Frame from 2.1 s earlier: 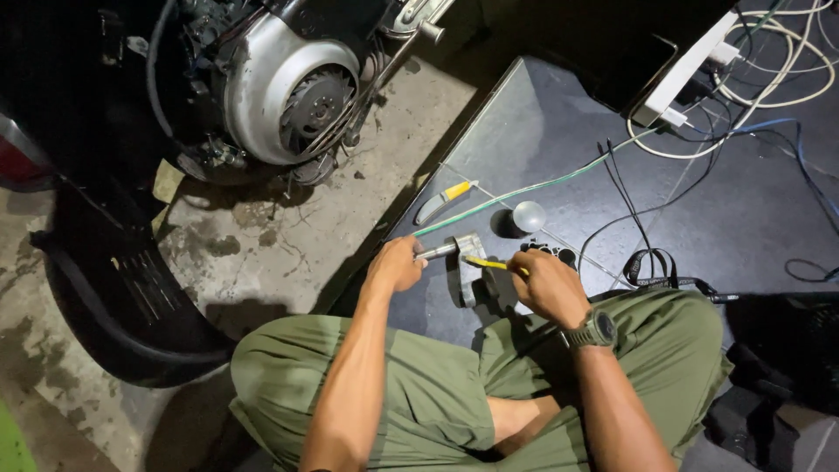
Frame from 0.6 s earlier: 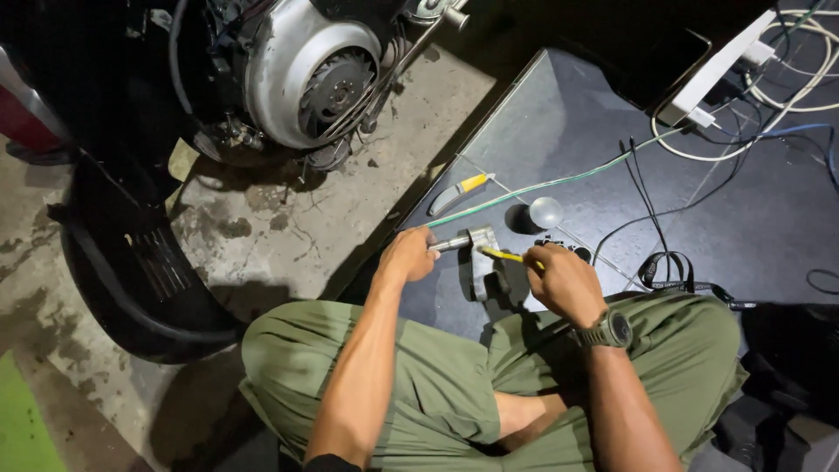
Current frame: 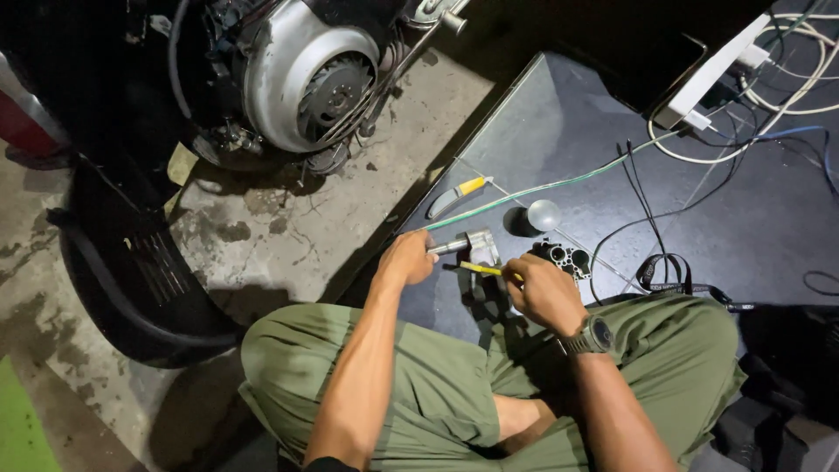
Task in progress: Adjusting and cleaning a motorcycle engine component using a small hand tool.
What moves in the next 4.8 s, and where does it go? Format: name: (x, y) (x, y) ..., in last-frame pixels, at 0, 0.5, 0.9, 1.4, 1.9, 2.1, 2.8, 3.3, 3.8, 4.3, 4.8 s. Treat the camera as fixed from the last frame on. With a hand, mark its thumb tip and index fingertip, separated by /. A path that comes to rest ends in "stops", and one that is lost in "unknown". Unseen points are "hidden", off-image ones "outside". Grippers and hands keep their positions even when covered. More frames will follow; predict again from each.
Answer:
small yellow-handled brush: (488, 270) (500, 266) (500, 265) (505, 261) (493, 267) (503, 261) (484, 271) (498, 263) (504, 260) (498, 264) (486, 271)
right hand: (510, 283)/(509, 280) (522, 279)/(522, 277) (522, 280)/(520, 276) (528, 276)/(524, 275) (516, 281)/(516, 279) (529, 274)/(524, 273) (506, 284)/(507, 282) (522, 276)/(521, 275) (528, 274)/(527, 272) (521, 280)/(520, 276) (509, 284)/(507, 282)

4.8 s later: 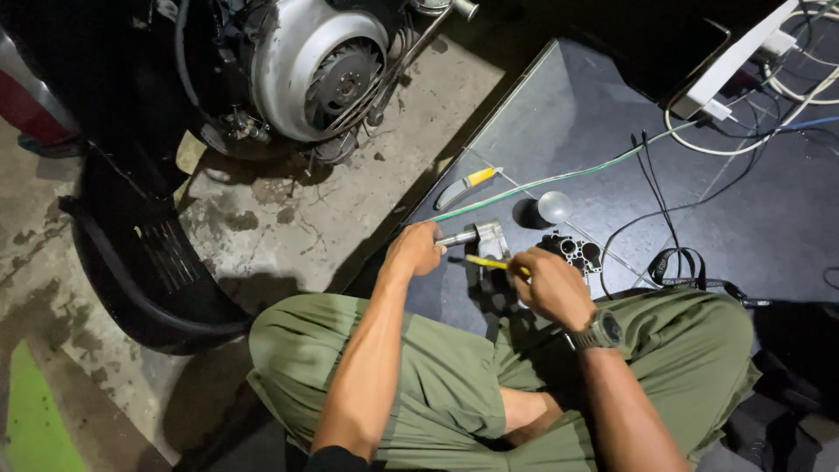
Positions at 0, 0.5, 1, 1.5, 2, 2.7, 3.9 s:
small yellow-handled brush: (494, 264) (496, 261) (512, 249) (507, 252) (495, 261) (515, 248) (514, 245)
right hand: (517, 277)/(515, 275) (517, 272)/(518, 271) (533, 262)/(535, 263) (530, 267)/(532, 267) (518, 275)/(518, 271) (537, 262)/(538, 260) (537, 259)/(536, 260)

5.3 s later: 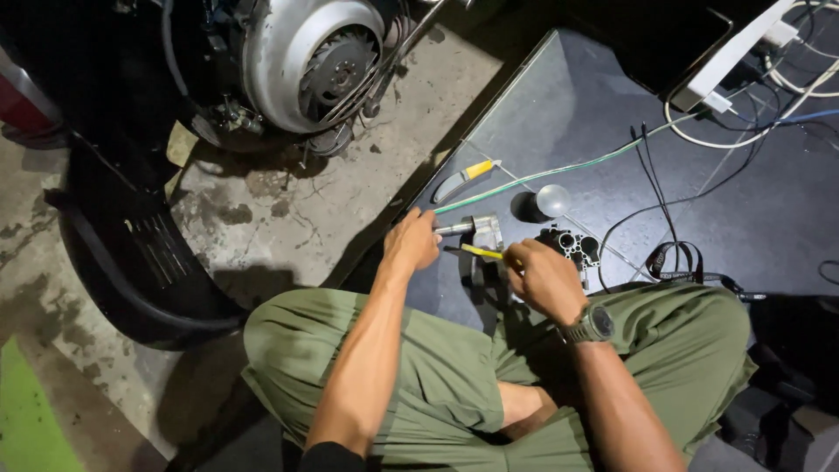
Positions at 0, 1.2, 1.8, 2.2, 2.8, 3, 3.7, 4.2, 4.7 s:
small yellow-handled brush: (488, 253) (503, 246) (491, 254) (506, 249) (514, 246) (514, 246) (516, 244) (520, 251) (509, 261)
left hand: (436, 241)/(433, 226) (437, 241)/(435, 227) (435, 241)/(433, 228) (428, 245)/(427, 225) (421, 251)/(423, 224) (419, 248)/(424, 226) (423, 247)/(424, 223) (430, 250)/(434, 229) (435, 249)/(433, 224)
right hand: (512, 267)/(514, 268) (524, 260)/(529, 262) (514, 269)/(518, 270) (527, 265)/(531, 269) (536, 262)/(538, 263) (537, 261)/(537, 262) (538, 260)/(538, 264) (539, 266)/(543, 267) (529, 281)/(531, 279)

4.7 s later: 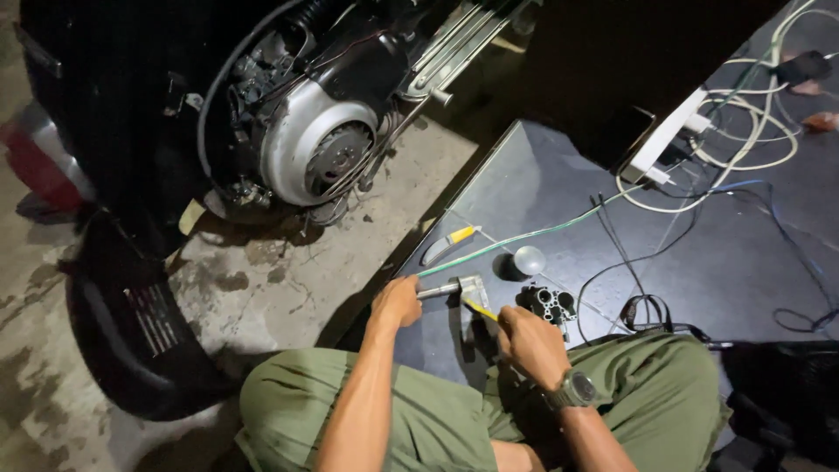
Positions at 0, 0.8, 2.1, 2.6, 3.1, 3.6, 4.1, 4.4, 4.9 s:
small yellow-handled brush: (485, 312) (488, 313) (478, 300) (480, 296) (482, 297) (483, 299) (486, 300) (483, 290) (479, 289)
right hand: (504, 330)/(505, 329) (496, 347)/(492, 324) (482, 328)/(484, 322) (483, 324)/(483, 314) (490, 323)/(485, 313) (492, 329)/(487, 313) (496, 331)/(490, 315) (494, 314)/(488, 301) (489, 315)/(483, 300)

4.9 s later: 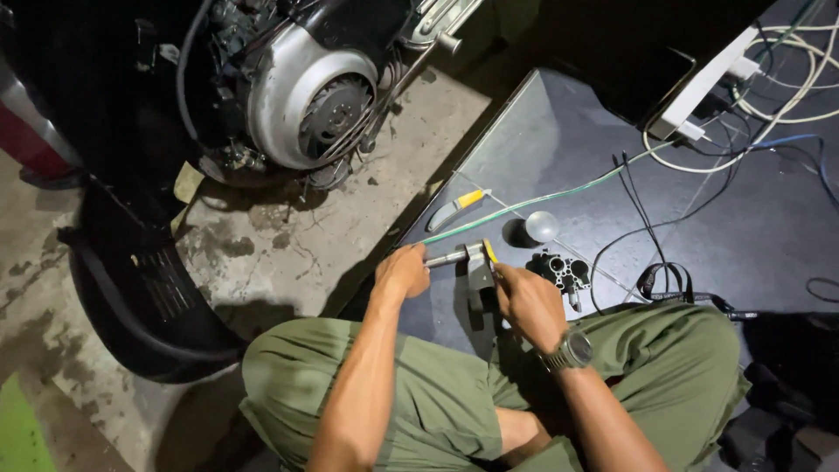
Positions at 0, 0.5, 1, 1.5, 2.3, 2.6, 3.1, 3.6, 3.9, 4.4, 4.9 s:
small yellow-handled brush: (492, 257) (494, 259) (492, 256) (492, 260) (501, 280) (503, 288) (501, 276) (505, 286) (505, 285) (513, 282) (517, 281)
right hand: (501, 285)/(495, 268) (499, 287)/(497, 269) (498, 284)/(494, 266) (500, 290)/(496, 272) (514, 308)/(515, 298) (516, 315)/(515, 307) (516, 305)/(514, 293) (520, 320)/(516, 303) (520, 318)/(518, 304) (519, 304)/(516, 272) (527, 312)/(524, 281)

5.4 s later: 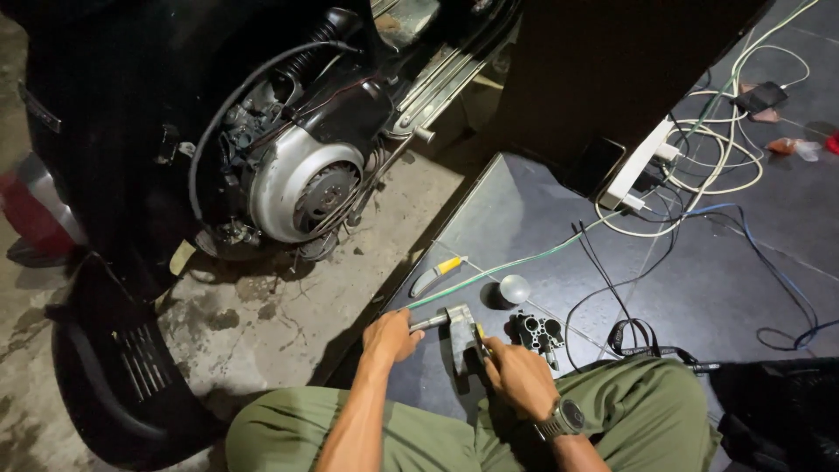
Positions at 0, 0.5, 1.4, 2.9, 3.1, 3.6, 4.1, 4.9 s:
small yellow-handled brush: (482, 336) (482, 335) (482, 335) (480, 335) (480, 332) (477, 332) (471, 321) (475, 325)
right hand: (489, 359)/(488, 342) (487, 351)/(493, 346) (488, 354)/(491, 350) (483, 351)/(486, 348) (483, 346)/(487, 344) (481, 349)/(484, 351) (474, 336)/(478, 338) (477, 340)/(481, 341)

